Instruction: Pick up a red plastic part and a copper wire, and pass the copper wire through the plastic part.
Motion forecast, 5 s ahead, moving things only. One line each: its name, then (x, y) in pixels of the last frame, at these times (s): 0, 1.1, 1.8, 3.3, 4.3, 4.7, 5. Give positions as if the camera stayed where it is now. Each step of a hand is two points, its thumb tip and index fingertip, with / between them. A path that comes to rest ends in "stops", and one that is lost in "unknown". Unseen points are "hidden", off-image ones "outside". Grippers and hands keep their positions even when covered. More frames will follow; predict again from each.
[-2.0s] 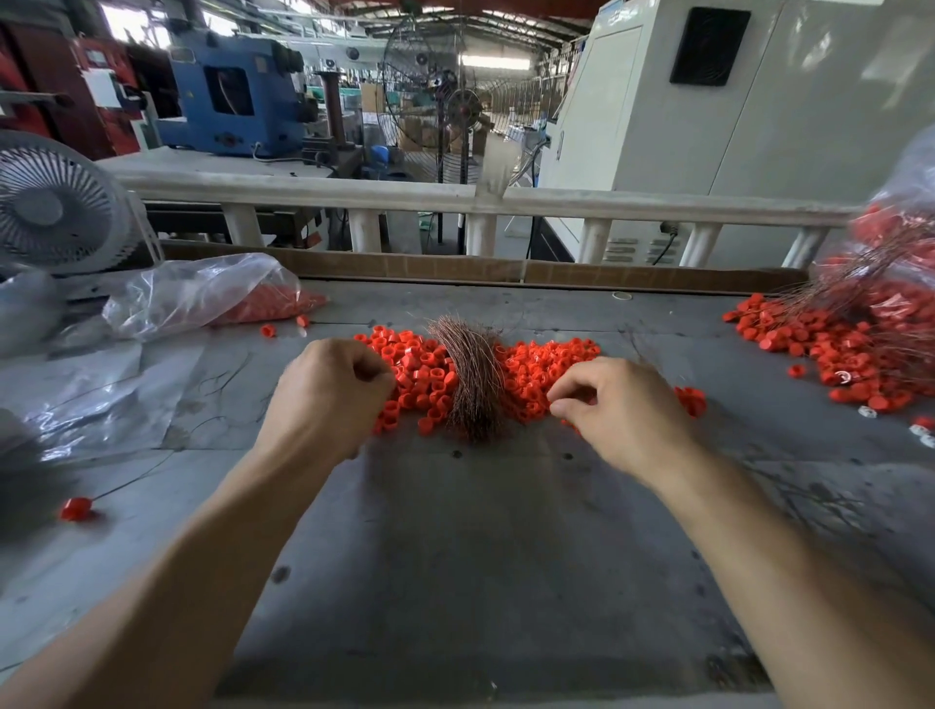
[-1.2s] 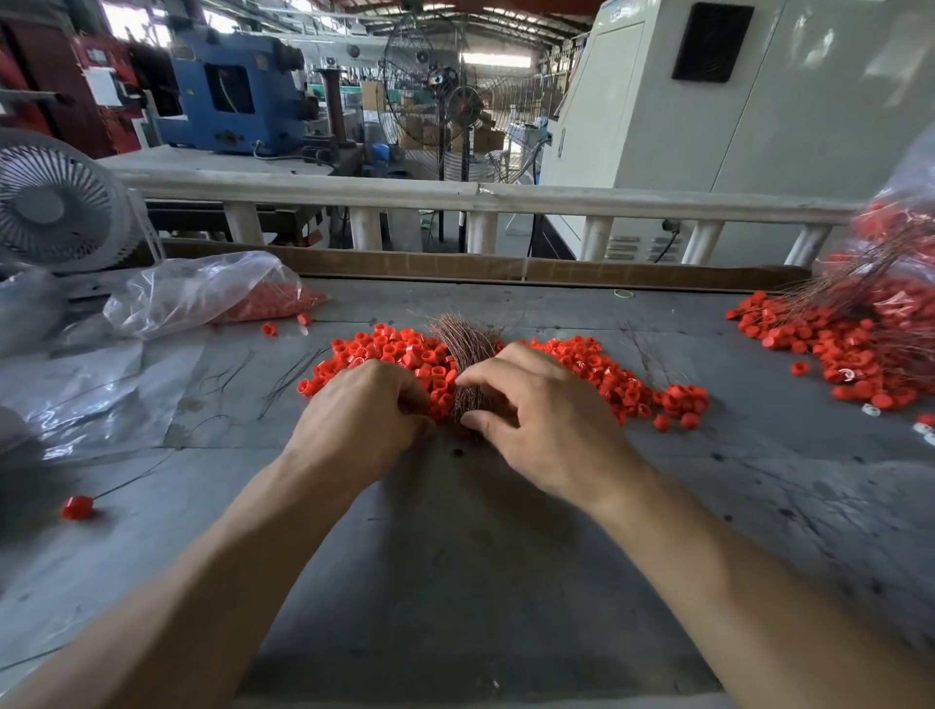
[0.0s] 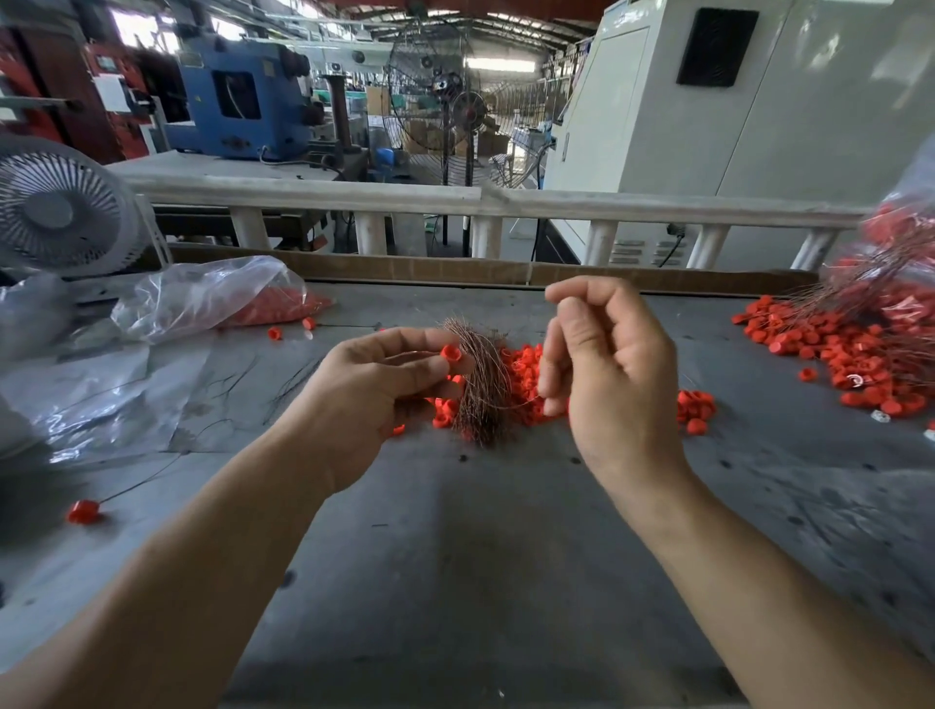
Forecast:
red plastic cap: (451, 352) (477, 364) (485, 370) (486, 370) (486, 359) (479, 351) (479, 354)
thin copper wire: (561, 344) (494, 371) (496, 376) (498, 377) (503, 362) (500, 369) (499, 372)
left hand: (440, 372)/(453, 351) (470, 380)/(490, 358) (480, 387)/(502, 360) (478, 385)/(510, 360) (471, 371)/(499, 348) (463, 360)/(496, 343) (463, 361)/(487, 352)
right hand: (569, 305)/(550, 301) (500, 376)/(502, 378) (498, 381)/(503, 394) (498, 381)/(500, 395) (517, 362)/(504, 373) (511, 375)/(497, 362) (500, 393)/(484, 384)

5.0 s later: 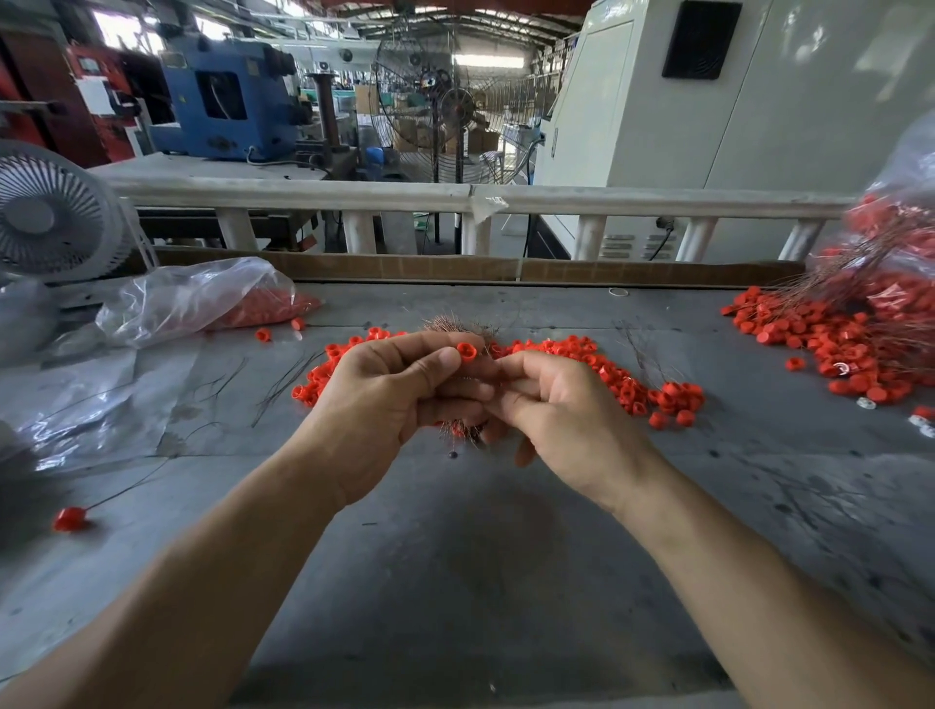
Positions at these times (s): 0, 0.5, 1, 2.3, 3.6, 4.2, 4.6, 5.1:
red plastic cap: (466, 351) (464, 354) (469, 356) (487, 363) (487, 370) (489, 364) (482, 362) (475, 366)
thin copper wire: (486, 368) hidden hidden hidden hidden hidden (461, 348) (429, 300)
small red plastic insert: hidden hidden (545, 381) (491, 358) (489, 367) (492, 363) (483, 361) (477, 368)
left hand: (450, 358)/(475, 349) (448, 357)/(468, 353) (458, 359)/(477, 356) (478, 374)/(495, 359) (474, 375)/(491, 377) (472, 371)/(495, 385) (457, 363)/(474, 365) (450, 351)/(463, 357)
right hand: (488, 389)/(473, 381) (573, 405)/(588, 406) (540, 382)/(546, 385) (500, 370)/(497, 362) (488, 380)/(491, 369) (492, 367)/(498, 370) (479, 371)/(484, 354) (481, 373)/(464, 347)

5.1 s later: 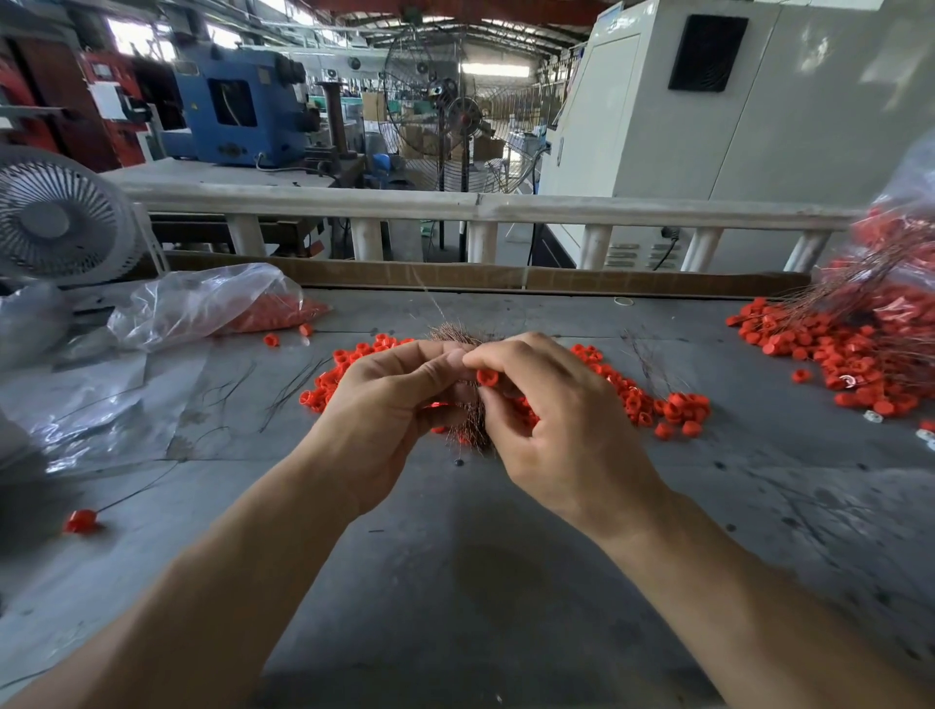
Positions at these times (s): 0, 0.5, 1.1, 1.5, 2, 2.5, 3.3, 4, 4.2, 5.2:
red plastic cap: (486, 377) (483, 407) (480, 419) (637, 353) hidden hidden (720, 435) stops
thin copper wire: (440, 310) (418, 348) (402, 352) (605, 315) hidden hidden hidden hidden hidden hidden
small red plastic insert: (486, 377) (482, 406) (480, 417) (635, 352) hidden hidden hidden hidden hidden hidden
thin copper wire: hidden hidden hidden hidden hidden hidden hidden (484, 365) (484, 368) (543, 444)
left hand: (460, 361)/(472, 366) (424, 347)/(428, 357) (400, 343)/(403, 350) (405, 353)/(413, 343) (396, 359)/(415, 358) (433, 391)/(432, 396) (460, 435)/(456, 422) (482, 374)/(477, 373) (475, 366)/(470, 364) (406, 430)/(408, 428)
right hand: (491, 383)/(474, 357) (483, 410)/(470, 398) (481, 422)/(462, 412) (635, 355)/(625, 339) (676, 404)/(664, 376) (564, 392)/(563, 385) (477, 412)/(480, 410) (492, 377)/(478, 348) (485, 375)/(483, 379) (532, 362)/(525, 367)

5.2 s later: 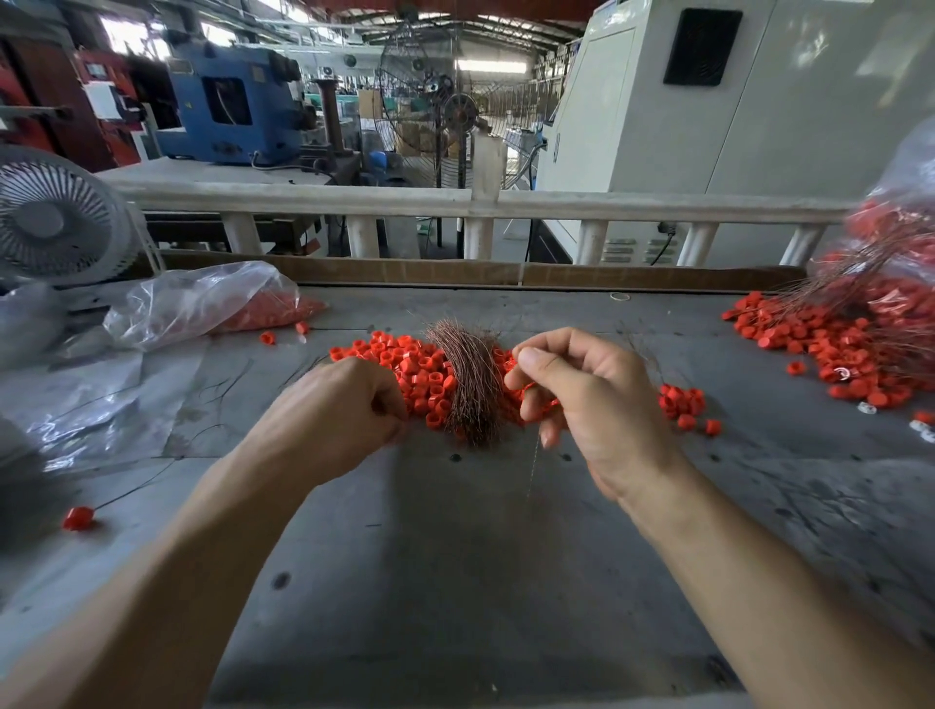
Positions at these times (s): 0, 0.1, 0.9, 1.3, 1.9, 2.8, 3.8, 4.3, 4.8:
red plastic cap: hidden (387, 399) (471, 363) (473, 359) (473, 362) (482, 363) (483, 366) (476, 353) (471, 353)
thin copper wire: (536, 439) (511, 382) (487, 364) stops
left hand: (401, 427)/(403, 424) (412, 411)/(412, 410) (470, 383)/(485, 344) (467, 380)/(480, 349) (472, 384)/(497, 343) (462, 369)/(484, 350) (462, 373)/(483, 355) (460, 361)/(481, 350) (455, 355)/(470, 355)
right hand: (526, 357)/(518, 362) (516, 365)/(508, 370) (497, 370)/(489, 375) (493, 372)/(486, 379) (494, 370)/(490, 379) (494, 375)/(493, 387) (497, 372)/(495, 387) (511, 373)/(491, 365) (516, 380)/(504, 377)

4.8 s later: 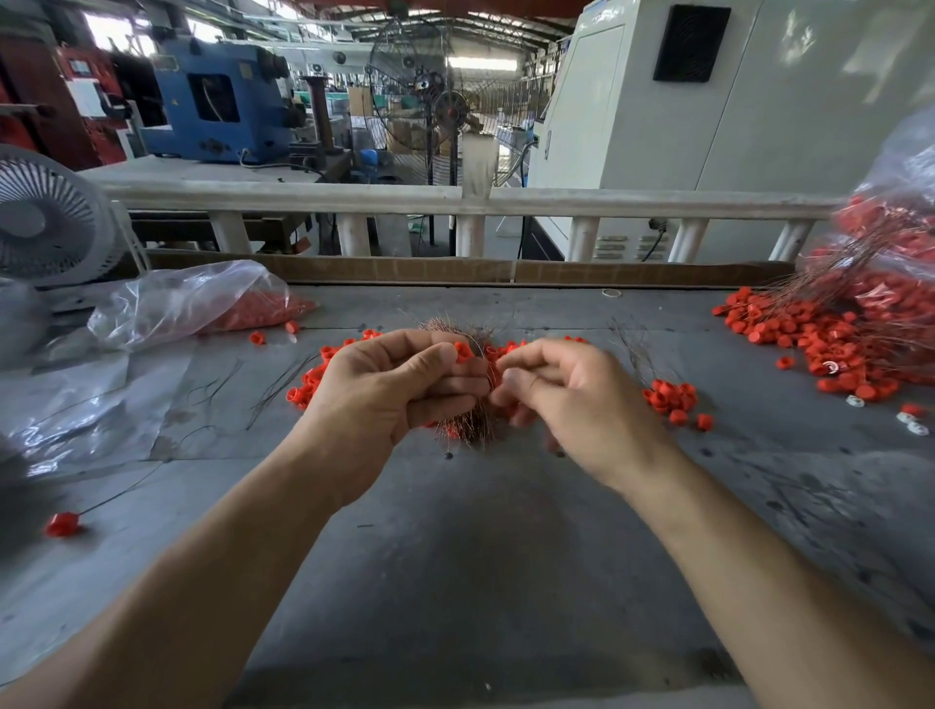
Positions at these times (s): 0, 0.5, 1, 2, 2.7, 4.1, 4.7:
red plastic cap: (462, 349) (455, 352) (461, 356) (482, 359) (480, 364) (486, 365) (471, 384)
thin copper wire: (484, 364) hidden hidden hidden hidden (464, 360) (382, 310)
small red plastic insert: hidden hidden (533, 378) (485, 353) (483, 363) (486, 364) (471, 384)
left hand: (446, 352)/(461, 352) (442, 351)/(456, 352) (451, 354)/(461, 356) (473, 365)/(481, 358) (468, 367)/(481, 367) (459, 364)/(477, 362) (434, 357)/(441, 355)
right hand: (508, 376)/(496, 374) (545, 409)/(563, 413) (531, 370)/(532, 379) (493, 364)/(493, 360) (471, 375)/(484, 360) (478, 373)/(482, 355) (467, 393)/(466, 377)

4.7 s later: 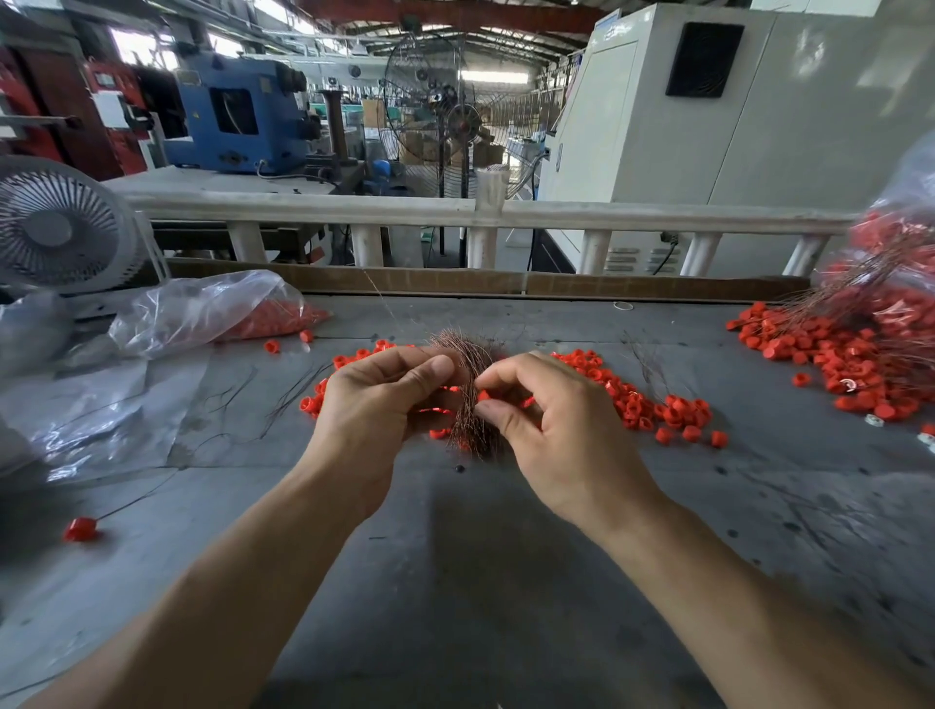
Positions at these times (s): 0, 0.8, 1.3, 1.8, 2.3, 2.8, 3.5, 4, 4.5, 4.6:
red plastic cap: (484, 396) (476, 414) hidden hidden hidden hidden hidden hidden hidden hidden
thin copper wire: (397, 322) (435, 364) (639, 357) (644, 372) hidden hidden hidden hidden hidden hidden
small red plastic insert: (484, 396) (476, 414) hidden hidden hidden hidden hidden hidden hidden hidden
thin copper wire: hidden hidden hidden hidden hidden hidden hidden (483, 383) (534, 388) (540, 415)
left hand: (447, 368)/(454, 367) (424, 354)/(430, 352) (417, 363)/(436, 356) (420, 378)/(441, 371) (428, 389)/(440, 388) (470, 447)/(457, 437) (483, 420)/(475, 411) (481, 391)/(481, 392) (417, 374)/(423, 379) (415, 396)/(416, 402)
right hand: (480, 405)/(479, 389) (470, 421)/(466, 410) (643, 370)/(657, 371) (658, 405)/(669, 402) (628, 379)/(636, 381) (484, 432)/(476, 410) (472, 407)/(466, 400) (491, 387)/(471, 351) (549, 339)/(538, 337) (570, 324)/(555, 323)

